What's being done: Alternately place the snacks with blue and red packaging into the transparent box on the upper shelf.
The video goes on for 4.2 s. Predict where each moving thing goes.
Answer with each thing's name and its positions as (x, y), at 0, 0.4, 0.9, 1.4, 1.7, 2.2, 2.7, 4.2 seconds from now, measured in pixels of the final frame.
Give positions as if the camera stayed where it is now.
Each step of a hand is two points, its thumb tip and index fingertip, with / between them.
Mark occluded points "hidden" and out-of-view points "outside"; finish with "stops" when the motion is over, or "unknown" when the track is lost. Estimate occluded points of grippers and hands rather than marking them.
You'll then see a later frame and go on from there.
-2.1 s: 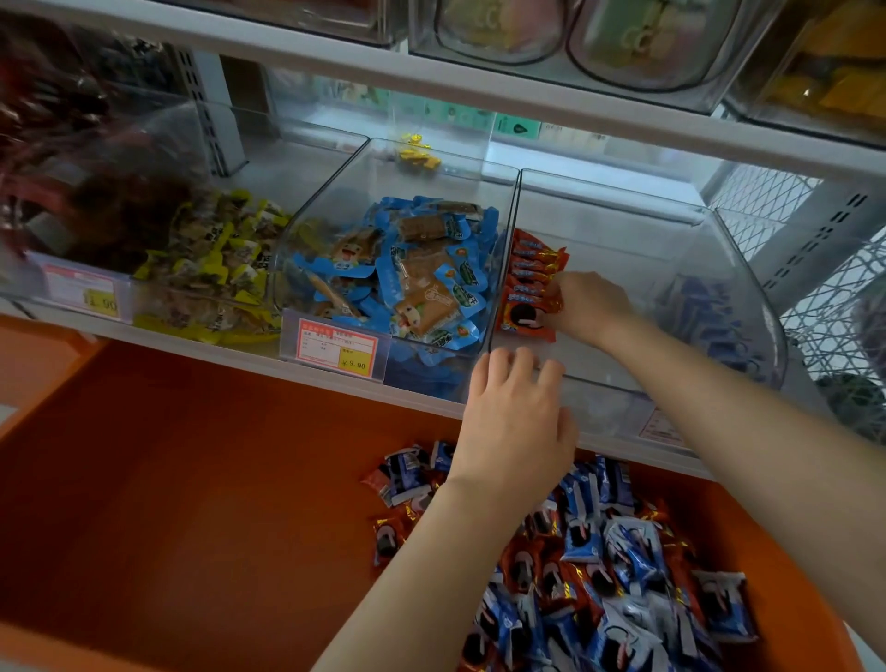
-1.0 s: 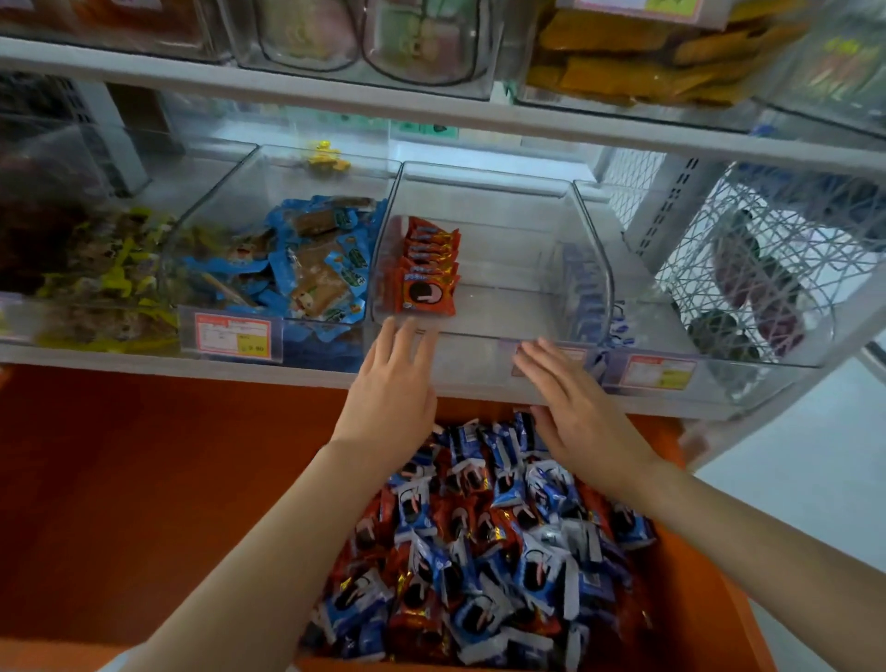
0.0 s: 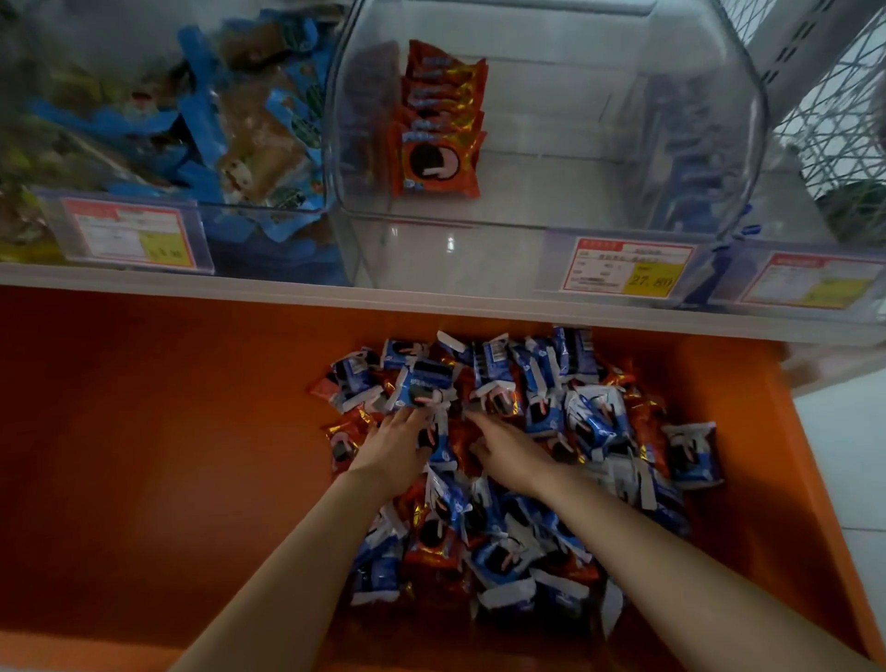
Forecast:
blue and white snack packet: hidden hidden (482, 493) (554, 433) (596, 415) (707, 432) (876, 396) (746, 93)
blue and white snack packet: (438, 436) (433, 443) (408, 432) (436, 432) (489, 416) (604, 379) (731, 309) outside
left hand: (428, 444)/(431, 399) (434, 457)/(421, 405) (413, 449)/(399, 402) (455, 444)/(415, 399) (495, 437)/(473, 404) (640, 409)/(612, 343) (731, 331)/(744, 269) outside
right hand: (471, 440)/(462, 403) (457, 444)/(456, 417) (479, 491)/(481, 475) (539, 438)/(542, 406) (595, 409)/(616, 376) (714, 450)/(700, 401) (848, 391)/(862, 352) (745, 105)/(756, 85)

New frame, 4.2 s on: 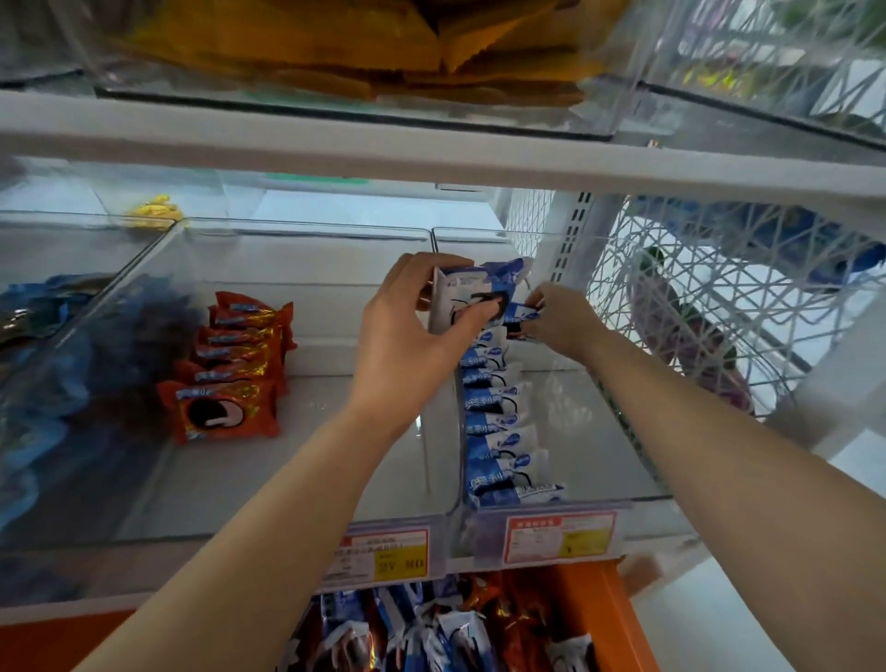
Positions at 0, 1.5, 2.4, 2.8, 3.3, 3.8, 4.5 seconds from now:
blue and white snack packet: (475, 292) (493, 317) (610, 387) (612, 460) (577, 352) (529, 332) (514, 324)
left hand: (496, 298)/(479, 267) (504, 329)/(494, 285) (615, 425)/(572, 340) (616, 469)/(585, 360) (506, 440)/(483, 403) (486, 427)/(479, 406) (486, 416)/(482, 406)
right hand: (523, 324)/(529, 308) (520, 352)/(527, 288) (670, 378)/(698, 374) (599, 505)/(616, 381) (578, 368)/(592, 347) (556, 340)/(557, 333) (541, 328)/(531, 305)

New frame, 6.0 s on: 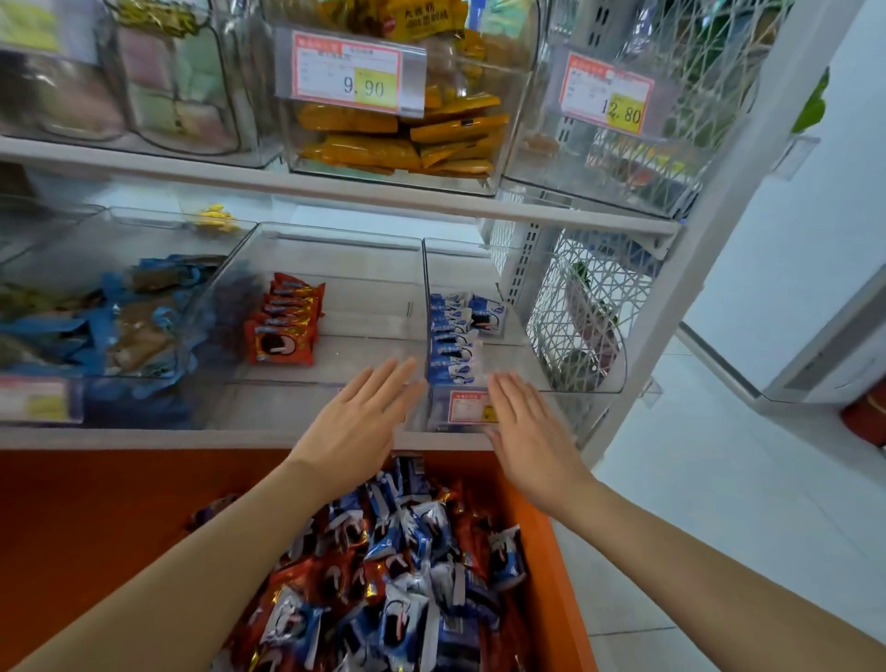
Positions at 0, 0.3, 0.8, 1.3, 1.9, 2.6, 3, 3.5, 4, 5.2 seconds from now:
blue and white snack packet: (431, 528) (431, 528) (431, 528) (421, 530) (423, 512) (376, 521) (389, 479) (390, 475) (383, 515) (390, 424)
blue and white snack packet: (291, 621) (291, 621) (291, 621) (302, 616) (295, 557) (281, 565) (292, 517) (272, 490) (282, 482) (250, 390)
left hand: (375, 440)/(409, 382) (329, 509)/(356, 455) (310, 584)/(319, 540) (309, 632)/(330, 586) (310, 566)/(301, 537) (316, 497)/(317, 481) (321, 454)/(343, 446) (362, 456)/(364, 459) (366, 466)/(366, 470) (335, 395)/(331, 383)
right hand: (490, 437)/(497, 384) (482, 498)/(464, 461) (421, 541)/(423, 499) (415, 539)/(431, 520) (424, 521)/(440, 495) (384, 532)/(390, 503) (405, 485)/(391, 468) (391, 465)/(385, 448) (374, 520)/(375, 473) (386, 436)/(400, 392)

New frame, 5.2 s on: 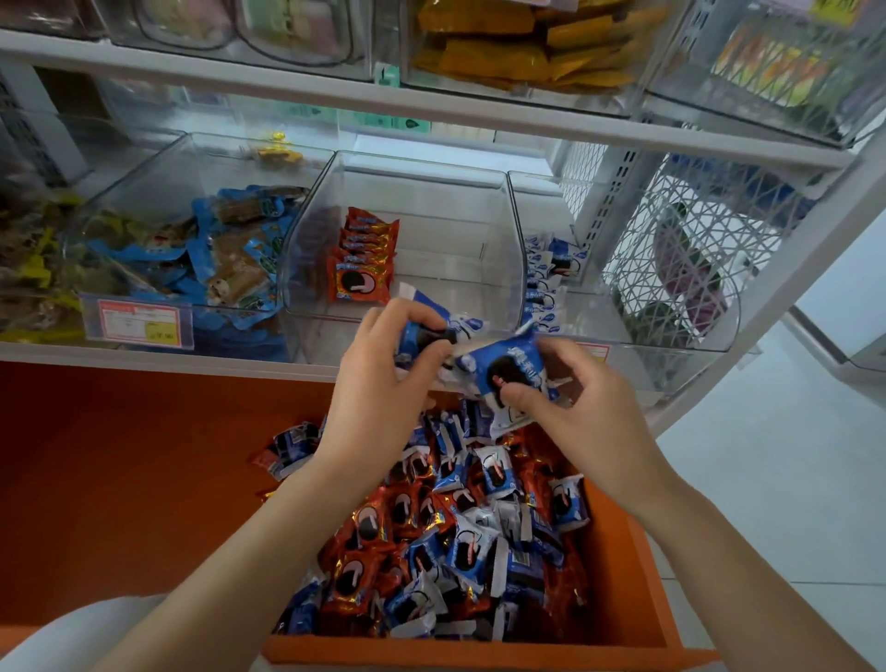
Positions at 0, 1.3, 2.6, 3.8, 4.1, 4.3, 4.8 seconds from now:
blue and white snack packet: (508, 373) (562, 259) (566, 253) (575, 253) (575, 253) (575, 253) hidden
blue and white snack packet: (433, 334) (457, 283) (486, 299) (570, 340) (622, 272) (614, 265) (571, 276)
left hand: (448, 339)/(448, 327) (467, 286)/(459, 272) (494, 302)/(485, 282) (541, 298)/(545, 317) (542, 304)/(549, 286) (532, 323)/(537, 312) (531, 319)/(525, 319)
right hand: (498, 384)/(513, 339) (584, 268)/(583, 257) (577, 268)/(572, 241) (569, 365)/(563, 331) (618, 288)/(625, 275) (610, 274)/(625, 263) (585, 288)/(584, 268)

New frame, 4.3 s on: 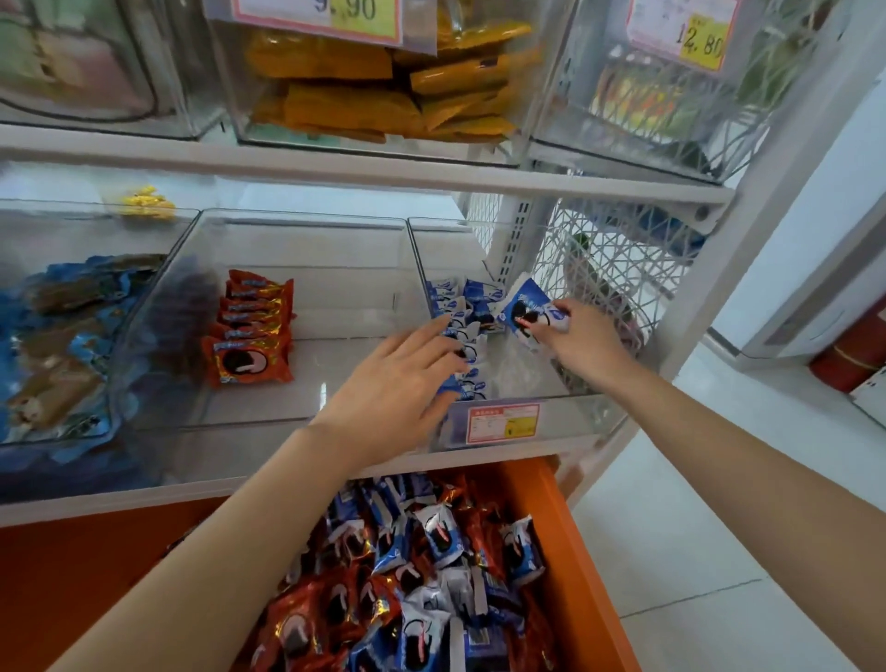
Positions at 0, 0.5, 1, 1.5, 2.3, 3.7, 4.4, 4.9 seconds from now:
blue and white snack packet: (530, 309) (491, 319) (485, 313) (485, 313) (495, 328) stops
blue and white snack packet: (421, 643) (421, 643) (421, 643) (421, 643) (421, 643) (403, 602) (419, 590) (436, 564)
red snack packet: (342, 600) (342, 600) (342, 600) (342, 600) (342, 600) (342, 600) (302, 650) (334, 609)
left hand: (452, 392)/(456, 375) (450, 388)/(445, 383) (450, 389)/(447, 384) (450, 387)/(446, 387) (367, 492)/(420, 427) (308, 627)/(313, 564) (305, 664)/(306, 619) (338, 603)/(332, 584)
right hand: (528, 319)/(541, 304) (505, 330)/(502, 309) (503, 322)/(494, 304) (503, 318)/(493, 306) (505, 438)/(496, 388) (392, 613)/(398, 569) (410, 587)/(424, 554) (427, 565)/(438, 527)

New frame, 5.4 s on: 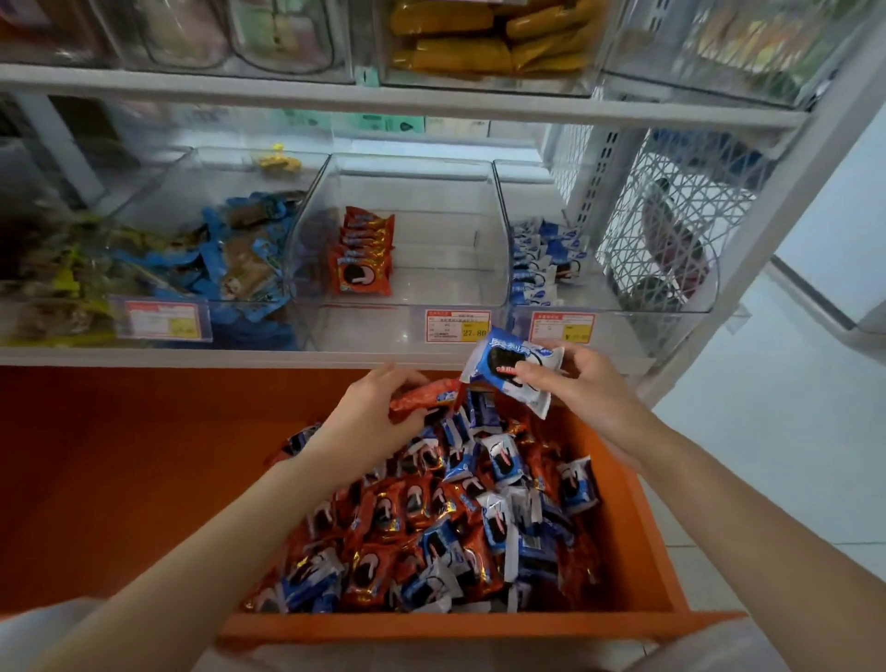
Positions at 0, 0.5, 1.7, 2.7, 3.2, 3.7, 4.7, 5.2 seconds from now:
blue and white snack packet: (514, 369) (598, 268) (563, 258) (558, 260) (558, 260) (558, 260) hidden hidden
red snack packet: (426, 398) (470, 310) (471, 308) (461, 289) (428, 309) (376, 288) (380, 255) (352, 277)
left hand: (426, 406)/(436, 381) (468, 319)/(472, 291) (471, 316)/(473, 298) (465, 300)/(461, 272) (432, 294)/(421, 272) (373, 281)/(365, 269) (339, 311)/(339, 259) (342, 348)/(343, 312)
right hand: (512, 362)/(520, 349) (600, 273)/(619, 254) (567, 269)/(568, 249) (561, 269)/(555, 258) (441, 335)/(432, 294) (387, 318)/(396, 288) (389, 271)/(403, 248) (358, 287)/(373, 273)

